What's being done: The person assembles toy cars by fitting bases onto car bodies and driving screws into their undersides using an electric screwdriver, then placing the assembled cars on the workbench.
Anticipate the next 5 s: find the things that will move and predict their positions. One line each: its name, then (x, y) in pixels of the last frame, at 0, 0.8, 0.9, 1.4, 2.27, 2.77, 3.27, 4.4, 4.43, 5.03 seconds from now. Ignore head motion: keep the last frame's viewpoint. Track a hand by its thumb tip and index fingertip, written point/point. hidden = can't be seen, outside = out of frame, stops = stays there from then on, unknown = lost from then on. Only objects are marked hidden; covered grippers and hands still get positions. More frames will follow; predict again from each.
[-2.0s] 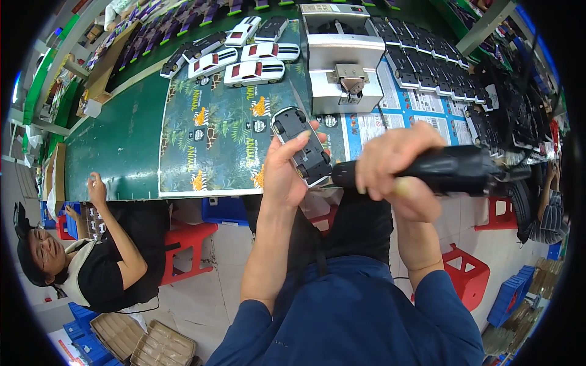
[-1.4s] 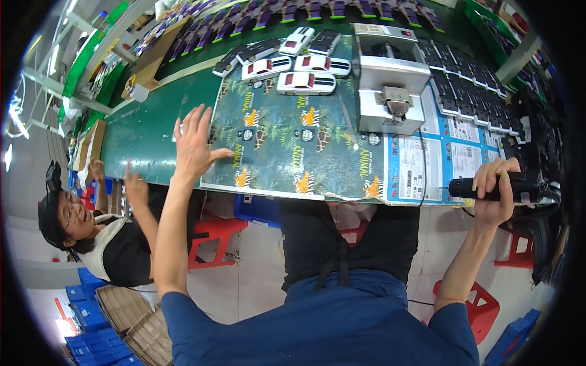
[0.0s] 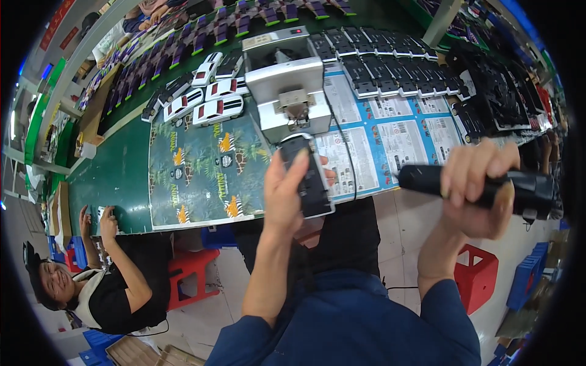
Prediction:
black electric screwdriver: (476, 186) (321, 75) (316, 70) (321, 118) (304, 123) (319, 140) (342, 77) (323, 171) (324, 171) (321, 184)
white toy car with black base: (306, 176) (264, 183) (265, 184) (268, 185) (268, 189) (271, 190) (263, 185) (262, 180) stops
left hand: (304, 158)/(307, 150) (284, 169)/(282, 163) (283, 168)/(282, 163) (279, 165)/(282, 158) (287, 170)/(284, 160) (286, 172)/(284, 161) (276, 182)/(258, 146) (269, 169)/(261, 146) (267, 168)/(261, 146) (261, 167)/(258, 146)
right hand: (512, 199)/(496, 167) (272, 69)/(284, 67) (266, 70)/(278, 69) (298, 92)/(298, 88) (241, 141)/(266, 133) (252, 150)/(274, 143) (291, 63)/(306, 68) (271, 186)/(291, 181) (269, 189)/(289, 182) (268, 203)/(291, 189)

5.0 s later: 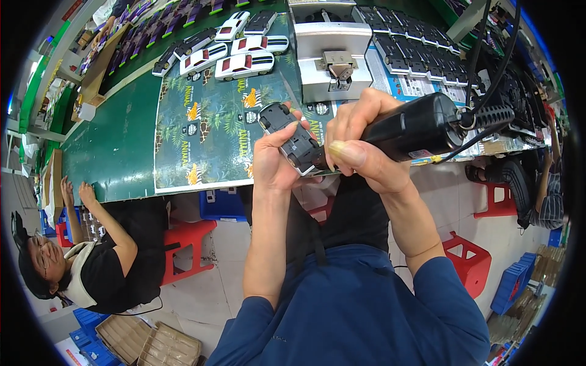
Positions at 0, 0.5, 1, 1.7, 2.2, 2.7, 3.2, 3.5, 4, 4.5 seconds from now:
black electric screwdriver: (394, 134) (410, 140) (404, 127) (435, 121) (433, 116) (479, 155) (535, 205) (535, 200) (491, 136) (415, 91)
white toy car with black base: (290, 138) (287, 144) (276, 141) (264, 112) (119, 159) hidden hidden hidden hidden hidden
white toy car with black base: hidden hidden hidden hidden hidden hidden (477, 123) (472, 119) (317, 158) (287, 151)
left hand: (292, 125)/(288, 105) (277, 126)/(288, 109) (281, 142)/(273, 101) (296, 140)/(276, 90) (179, 173)/(144, 141) (357, 161)/(354, 146) (481, 114)/(459, 101) (480, 119)/(463, 100) (304, 129)/(326, 136) (278, 125)/(285, 122)
right hand: (336, 149)/(357, 138) (399, 145)/(391, 134) (373, 117)/(381, 112) (428, 101)/(431, 101) (434, 93)/(433, 99) (479, 141)/(481, 140) (524, 206)/(526, 192) (526, 205)/(526, 188) (509, 136)/(502, 124) (439, 62)/(435, 66)

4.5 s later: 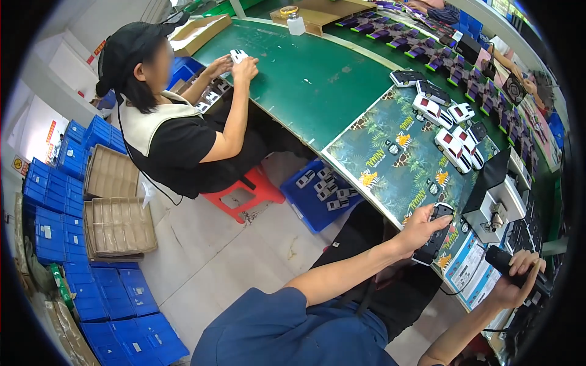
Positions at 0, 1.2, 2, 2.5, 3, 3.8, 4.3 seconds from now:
black electric screwdriver: (516, 271) (535, 261) (537, 226) (522, 257) (513, 259) (533, 280) (536, 231)
white toy car with black base: (433, 234) (454, 242) (460, 244) (463, 246) (466, 244) (470, 242) (474, 246)
left hand: (449, 217)/(450, 218) (456, 235)/(457, 228) (456, 236)/(457, 231) (458, 240)/(462, 235) (459, 240)/(462, 233) (450, 220)/(454, 207) (447, 238)/(453, 209)
right hand: (535, 267)/(531, 267) (547, 249)/(548, 246) (530, 201)/(530, 210) (526, 240)/(524, 238) (502, 239)/(506, 242) (540, 264)/(540, 263) (532, 205)/(529, 216)

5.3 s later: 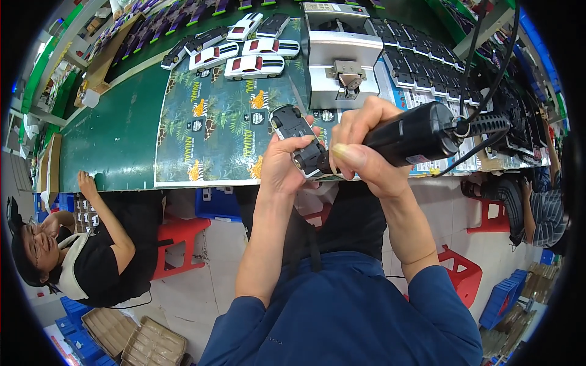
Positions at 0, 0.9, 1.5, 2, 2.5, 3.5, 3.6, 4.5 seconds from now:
black electric screwdriver: (394, 140) (390, 157) (446, 129) (458, 137) (492, 165) (421, 57) (411, 54) (403, 87)
white toy car with black base: (299, 140) (275, 143) (133, 126) (92, 110) hidden hidden hidden hidden
white toy car with black base: hidden hidden hidden (402, 60) (388, 64) (312, 146) stops
left hand: (307, 138)/(299, 116) (292, 114)/(309, 115) (197, 143)/(177, 100) (332, 162)/(332, 145) (394, 62)/(369, 49) (315, 131)/(314, 127) (316, 130)/(315, 127) (326, 132)/(326, 125)
right hand: (337, 152)/(358, 142) (376, 173)/(372, 147) (449, 110)/(447, 113) (446, 123)/(449, 123) (473, 157)/(477, 153) (374, 31)/(384, 41) (365, 32)/(374, 47) (365, 68)/(372, 69)

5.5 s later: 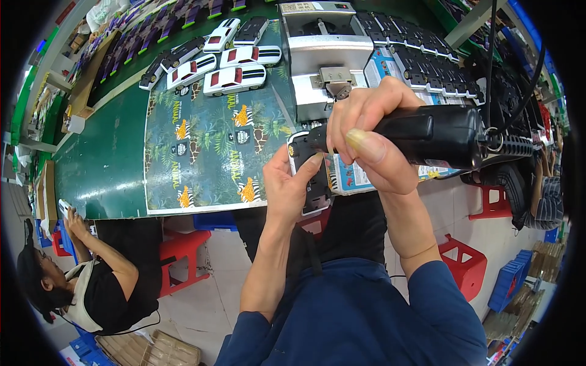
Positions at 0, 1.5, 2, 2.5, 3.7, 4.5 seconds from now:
black electric screwdriver: (407, 135) (426, 165) (411, 163) (414, 175) (449, 147) (506, 231)
white toy car with black base: (309, 173) (299, 166) (299, 164) (300, 168) (87, 169) hidden
left hand: (322, 156)/(318, 144) (309, 160)/(286, 124) (305, 158)/(291, 128) (306, 155)/(299, 133) (211, 179)/(183, 156) (485, 134)/(468, 110)
right hand: (346, 142)/(368, 132) (409, 157)/(399, 154) (353, 178)/(373, 171) (371, 193)/(384, 177) (448, 155)/(440, 122) (488, 251)/(492, 227)

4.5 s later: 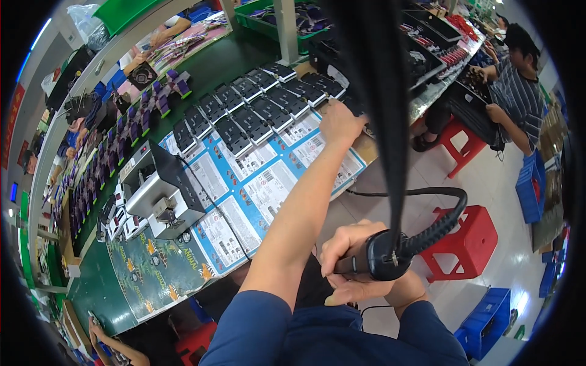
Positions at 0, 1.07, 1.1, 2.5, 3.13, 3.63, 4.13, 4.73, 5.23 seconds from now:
black electric screwdriver: (375, 257) (177, 214) (176, 211) (182, 198) (189, 201) (173, 209) (131, 209) (129, 229) (135, 260)
white toy car with black base: (359, 114) (180, 269) (181, 268) (185, 263) (186, 264) (186, 261) (181, 266) stops
left hand: (368, 117)/(336, 108) (169, 259)/(172, 252) (169, 258)/(173, 251) (180, 256)/(182, 254) (180, 256)/(181, 251) (177, 253)/(177, 246) stops
right hand: (331, 301)/(328, 271) (158, 193)/(159, 187) (156, 189)/(157, 184) (170, 168)/(166, 176) (180, 172)/(171, 171) (158, 179)/(153, 177) (106, 196)/(118, 193) (102, 216)/(116, 220) (123, 246)/(125, 250)

